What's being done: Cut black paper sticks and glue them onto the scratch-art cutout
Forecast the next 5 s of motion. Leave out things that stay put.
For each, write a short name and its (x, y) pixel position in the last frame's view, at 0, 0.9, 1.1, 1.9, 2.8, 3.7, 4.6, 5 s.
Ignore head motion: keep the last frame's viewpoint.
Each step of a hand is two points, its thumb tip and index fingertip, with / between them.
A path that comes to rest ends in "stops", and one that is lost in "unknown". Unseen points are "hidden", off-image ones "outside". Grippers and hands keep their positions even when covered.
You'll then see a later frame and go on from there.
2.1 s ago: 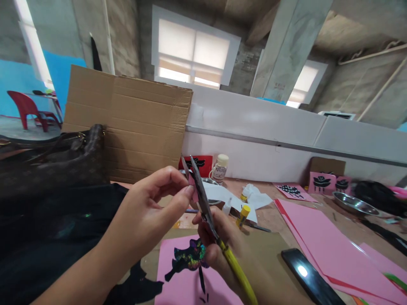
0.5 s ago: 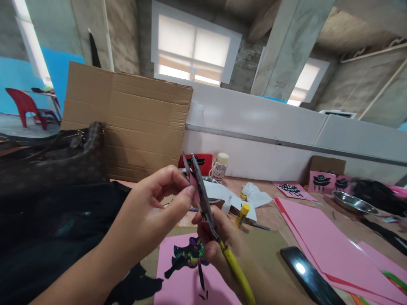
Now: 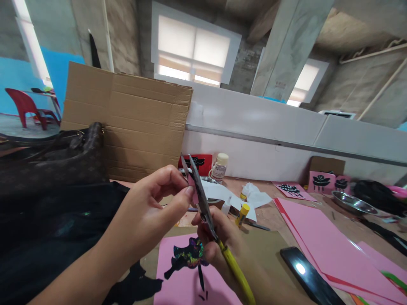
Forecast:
small pink paper strip: (193, 188) (193, 188) (194, 189) (191, 196) (190, 199) stops
right hand: (196, 247)/(196, 234) (193, 250)/(197, 237) (192, 251)/(194, 235) (191, 254)/(196, 234) (185, 252)/(192, 230) (187, 255)/(194, 237) (188, 254)/(196, 236) (185, 249)/(193, 233)

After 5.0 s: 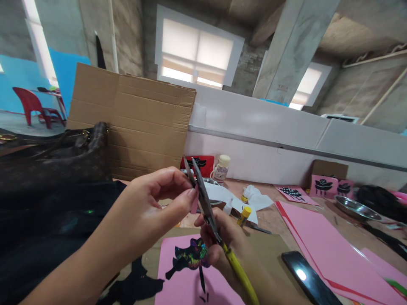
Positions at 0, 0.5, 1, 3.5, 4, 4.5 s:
yellow-handled scissors: (221, 241) (220, 240) (220, 241) (245, 238) stops
short black paper scrap: (208, 297) (208, 297) (208, 297) (208, 297) (208, 297) outside
left hand: (198, 191)/(193, 199) (198, 191)/(192, 199) (201, 185)/(188, 189) (178, 281)/(178, 262) (179, 278)/(180, 261) (177, 275)/(175, 276)
right hand: (189, 249)/(196, 234) (188, 251)/(200, 238) (183, 256)/(197, 236) unknown

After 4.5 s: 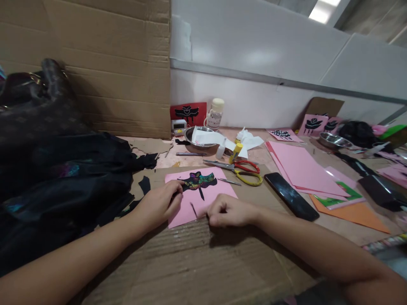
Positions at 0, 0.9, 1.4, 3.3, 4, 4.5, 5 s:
yellow glue stick: (235, 153) (235, 153) (235, 153) (236, 182) (236, 181) (242, 183) (245, 178)
yellow glue stick cap: (238, 147) (238, 147) (238, 147) (232, 180) (232, 179) (231, 190) (231, 190)
short black paper scrap: (207, 215) (218, 233) hidden hidden hidden hidden hidden
left hand: (182, 195)/(181, 196) (181, 196)/(180, 198) (181, 197)/(180, 199) (197, 221)/(201, 231) (209, 247)/(210, 256) unknown
right hand: (207, 221)/(228, 227) (268, 271)/(272, 297) outside (229, 179)/(230, 184) (230, 182)/(229, 176) (231, 184)/(237, 190) (234, 178)/(237, 182)

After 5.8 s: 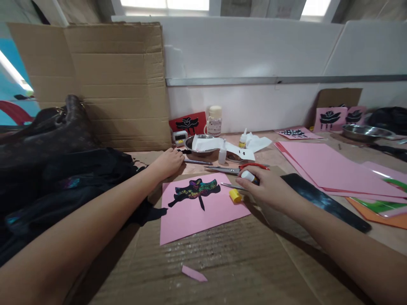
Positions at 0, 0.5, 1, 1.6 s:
small pink paper strip: (194, 274) hidden hidden (231, 256)
yellow glue stick: (248, 176) (254, 168) (245, 173) (232, 213)
left hand: (186, 168)/(186, 159) (271, 248)/(260, 257) unknown
right hand: (236, 177)/(242, 184) (240, 167)/(246, 173) (238, 175)/(234, 175) (219, 219)/(220, 212)

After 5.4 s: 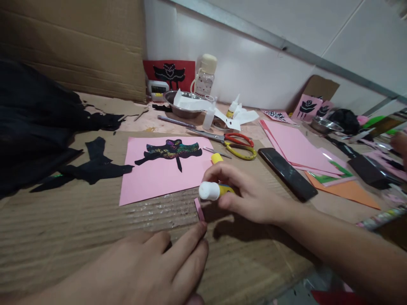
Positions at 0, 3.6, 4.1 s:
left hand: (191, 284)/(207, 246) (159, 227)/(178, 231) (166, 208)/(166, 225)
right hand: (204, 198)/(207, 190) (212, 182)/(214, 193) (211, 181)/(212, 190)

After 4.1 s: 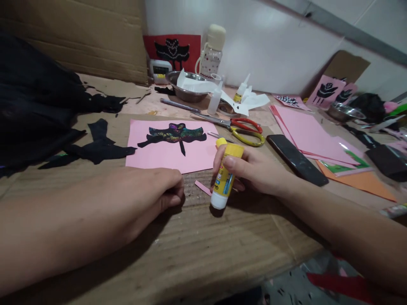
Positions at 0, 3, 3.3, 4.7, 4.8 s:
yellow glue stick: (226, 176) (228, 180) (229, 165) (224, 178) (225, 179)
right hand: (216, 160)/(216, 174) (225, 153)/(212, 177) (229, 135)/(218, 161) (199, 186)/(215, 187) (199, 186)/(214, 187)

